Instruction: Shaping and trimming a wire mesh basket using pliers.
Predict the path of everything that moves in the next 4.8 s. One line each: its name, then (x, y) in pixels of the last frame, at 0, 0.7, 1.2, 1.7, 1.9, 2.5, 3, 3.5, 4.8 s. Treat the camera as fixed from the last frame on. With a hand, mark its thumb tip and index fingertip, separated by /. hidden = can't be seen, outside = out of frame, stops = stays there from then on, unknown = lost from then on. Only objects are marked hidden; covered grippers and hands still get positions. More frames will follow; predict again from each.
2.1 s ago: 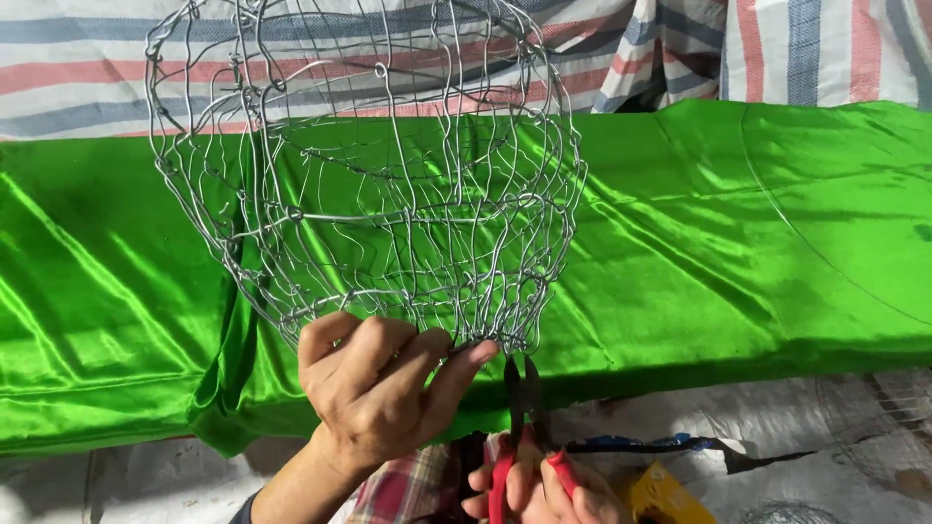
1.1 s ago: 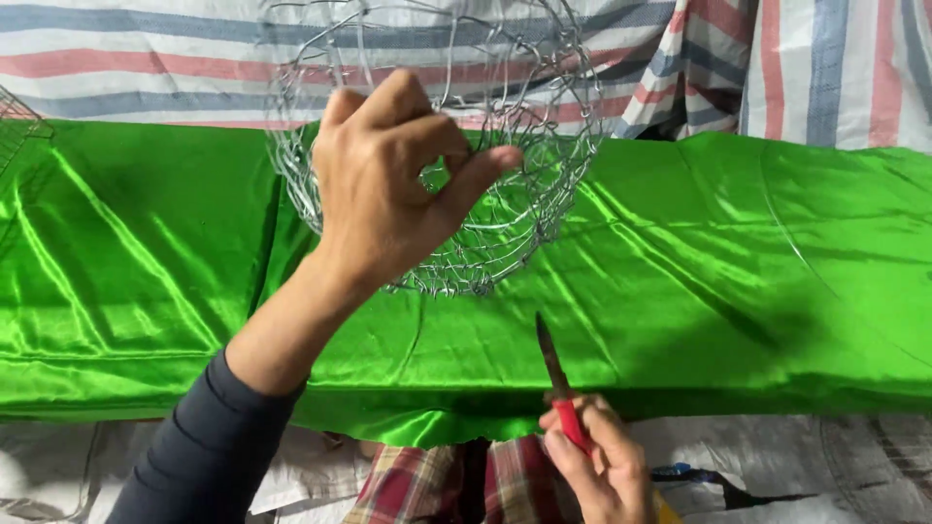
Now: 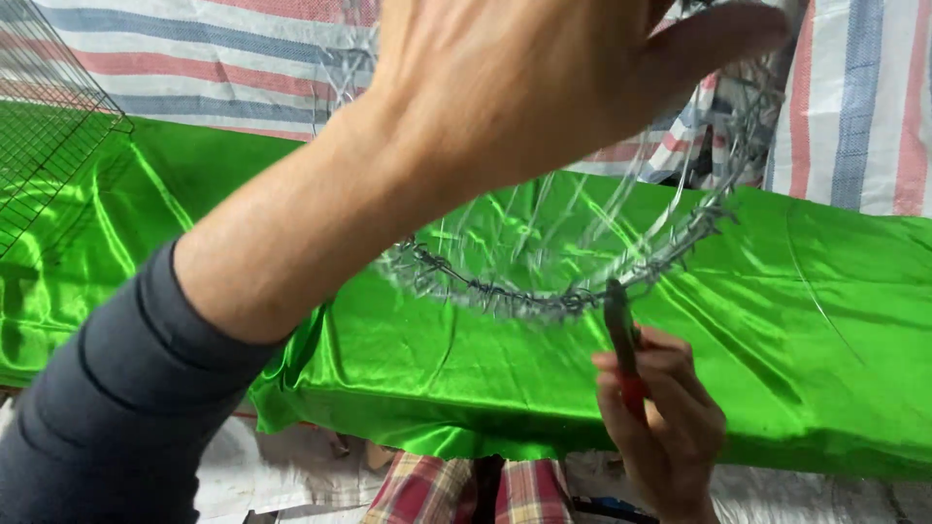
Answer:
silver wire mesh basket: (550, 131) (507, 262) (511, 230) (504, 209) (503, 203) (502, 199) (501, 202) (502, 199) (501, 191)
red-handled pliers: (626, 364) (652, 390) (796, 337) (671, 314) (694, 292) (700, 272) (695, 262) (727, 294) (736, 331)
left hand: (766, 5)/(703, 3) (594, 127)/(561, 112) (613, 208)/(568, 180) (603, 213)/(579, 172) (598, 211)/(586, 162) (598, 210)/(585, 165) (598, 211)/(582, 167) (560, 211)/(553, 161) (512, 266)/(472, 194)
right hand: (599, 387)/(602, 368) (653, 439)/(650, 428) (809, 391)/(785, 395) (685, 358)/(658, 355) (711, 341)/(669, 324) (725, 313)/(684, 303) (709, 295)/(686, 303) (732, 352)/(724, 341) (737, 381)/(712, 361)

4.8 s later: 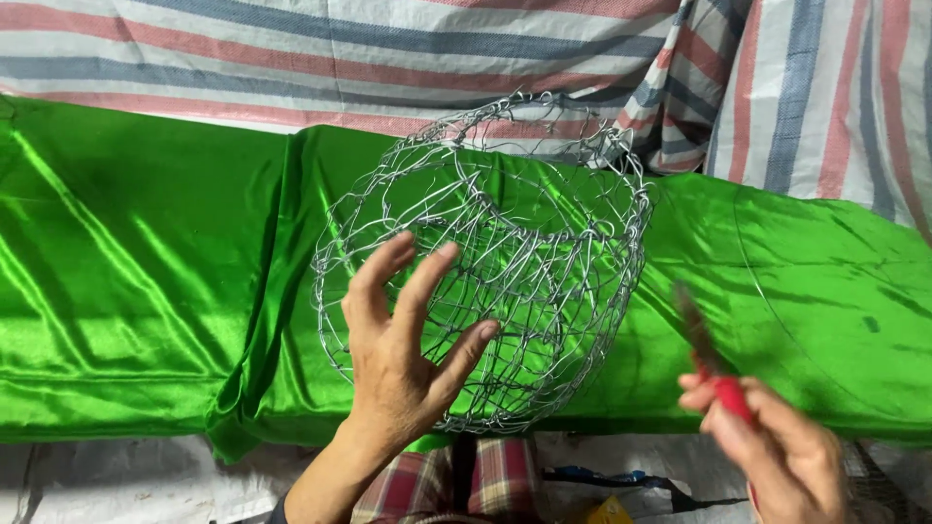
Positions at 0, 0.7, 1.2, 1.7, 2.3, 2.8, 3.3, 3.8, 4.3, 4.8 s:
silver wire mesh basket: (484, 265) (484, 265) (484, 252) (478, 249) (476, 250) (473, 267) (471, 293) (470, 290) (473, 280) (476, 276)
red-handled pliers: (714, 371) (681, 348) (688, 362) stops
left hand: (494, 325)/(451, 253) (424, 370)/(398, 354) (419, 383)/(401, 372) (418, 396)/(415, 378) (404, 393)/(408, 386) (407, 390)/(391, 400) (410, 399)/(389, 399) (410, 404)/(375, 411) (392, 394)/(382, 369) (392, 383)/(370, 356)
right hand: (713, 425)/(690, 403) (661, 361)/(686, 360) (549, 382)/(561, 364) (514, 368)/(522, 369) (514, 370)/(525, 375) (509, 370)/(520, 376) (500, 380)/(521, 401) stops

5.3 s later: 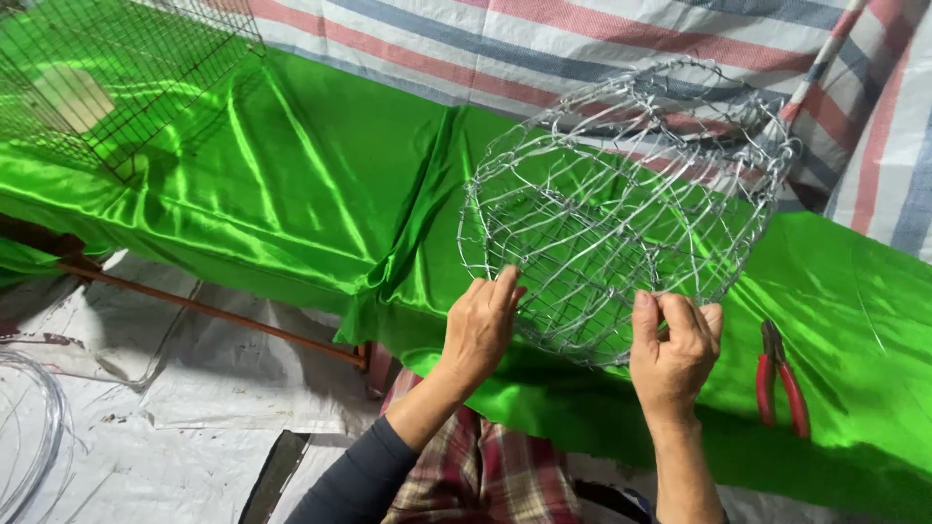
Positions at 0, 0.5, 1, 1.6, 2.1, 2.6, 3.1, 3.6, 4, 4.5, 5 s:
silver wire mesh basket: (629, 211) (631, 209) (631, 212) (628, 211) (632, 218) (634, 218) (636, 230) (655, 234) (628, 246) (637, 239) (652, 236)
left hand: (525, 289)/(516, 266) (524, 295)/(518, 274) (530, 295)/(527, 273) (529, 299)/(526, 279) (528, 297)/(527, 273) (532, 301)/(533, 284) (474, 210)/(467, 193) (500, 153)/(515, 148) (520, 124)/(539, 139) (493, 206)/(485, 195) (506, 185)/(523, 183)
right hand: (639, 289)/(646, 315) (641, 291)/(646, 316) (647, 289)/(649, 315) (648, 293)/(650, 322) (650, 299)/(651, 319) (657, 316)/(668, 310) (756, 302)/(773, 282) (737, 337)/(742, 301) (648, 383)/(692, 345) (730, 334)/(726, 310) (691, 336)/(719, 316)

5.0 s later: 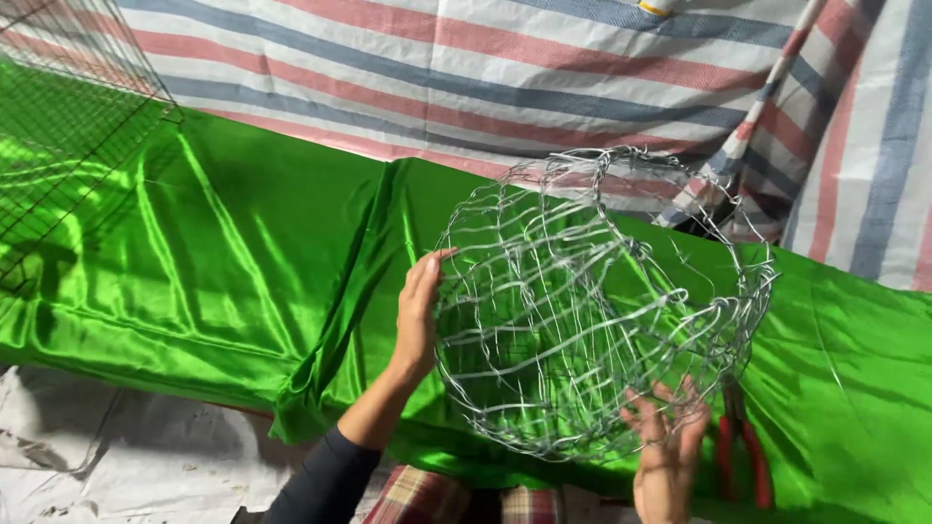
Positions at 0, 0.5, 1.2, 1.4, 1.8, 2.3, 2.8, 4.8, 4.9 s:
silver wire mesh basket: (601, 303) (609, 279) (609, 290) (609, 292) (618, 292) (618, 303) (619, 297) (602, 277) (602, 277)
left hand: (432, 268)/(457, 255) (423, 304)/(422, 286) (426, 298)/(430, 287) (416, 321)/(422, 324) (427, 326)/(448, 354) (432, 326)/(450, 367) (432, 338)/(430, 322) unknown
right hand: (651, 412)/(681, 383) (627, 449)/(682, 438) (599, 451)/(604, 446) (594, 450)/(602, 443) (601, 454)/(606, 454) (606, 466)/(614, 459) (605, 456)/(614, 448) (652, 491)/(667, 484) (665, 483)/(674, 477)

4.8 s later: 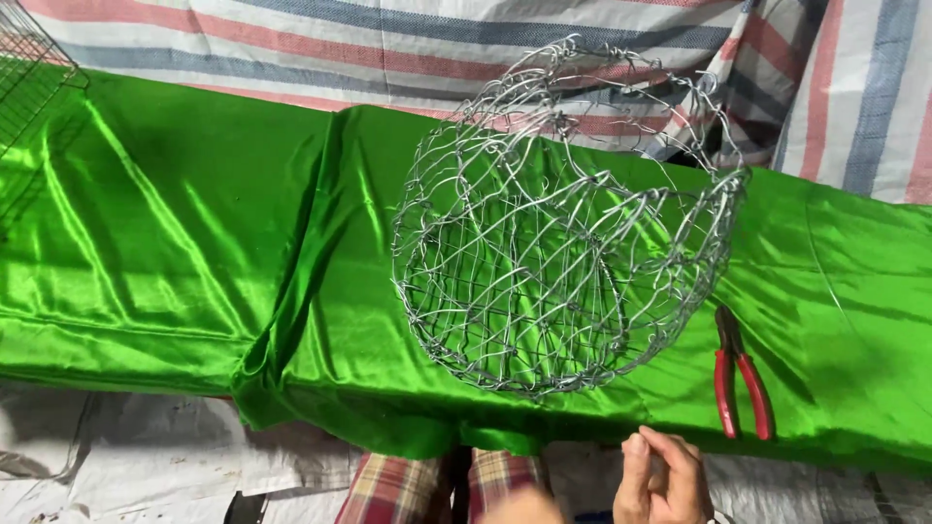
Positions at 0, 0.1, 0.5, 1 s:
right hand: (634, 442)/(649, 433) (647, 432)/(655, 426) (740, 289)/(725, 260) (744, 336)/(727, 297)

